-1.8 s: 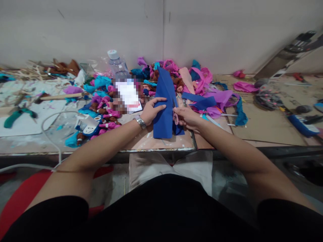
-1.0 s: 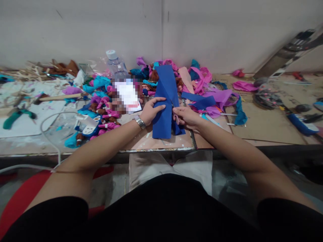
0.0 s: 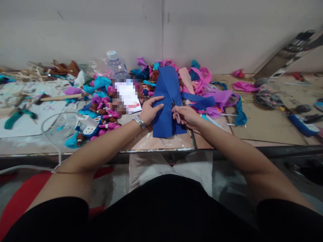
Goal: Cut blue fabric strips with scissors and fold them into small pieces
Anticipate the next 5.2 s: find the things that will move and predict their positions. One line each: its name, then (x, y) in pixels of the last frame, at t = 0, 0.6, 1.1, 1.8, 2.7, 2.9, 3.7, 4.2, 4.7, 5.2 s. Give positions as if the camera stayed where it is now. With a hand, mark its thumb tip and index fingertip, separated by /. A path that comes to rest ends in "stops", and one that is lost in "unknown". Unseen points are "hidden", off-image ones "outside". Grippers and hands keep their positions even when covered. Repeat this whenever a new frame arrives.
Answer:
long blue fabric sheet: (165, 102) (164, 102) (165, 103) (165, 104) (164, 104) (165, 106) (165, 106) (166, 107) (166, 108) (167, 109)
left hand: (164, 105)/(163, 97) (162, 106)/(162, 95) (163, 106)/(162, 96) (164, 108)/(164, 95) (163, 108)/(164, 94) (164, 109)/(165, 97) (164, 109)/(165, 96) (165, 111)/(166, 96) (166, 113)/(167, 96) (167, 113)/(167, 98)

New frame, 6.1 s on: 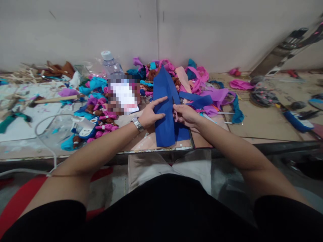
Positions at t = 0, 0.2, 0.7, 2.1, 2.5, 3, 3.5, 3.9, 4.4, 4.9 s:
long blue fabric sheet: (165, 108) (165, 108) (162, 113) (162, 113) (162, 113) (162, 115) (163, 121) (159, 121) stops
left hand: (167, 116)/(167, 98) (166, 114)/(167, 97) (164, 108)/(160, 95) (166, 109)/(163, 94) (166, 109)/(163, 95) (166, 108)/(163, 91) (162, 104)/(165, 93) (162, 104)/(158, 95) stops

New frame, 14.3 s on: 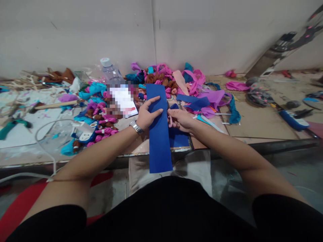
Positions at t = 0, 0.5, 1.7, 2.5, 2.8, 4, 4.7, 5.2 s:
left hand: (164, 110)/(160, 98) (160, 104)/(152, 91) (159, 105)/(156, 96) (160, 105)/(156, 96) (160, 105)/(157, 97) stops

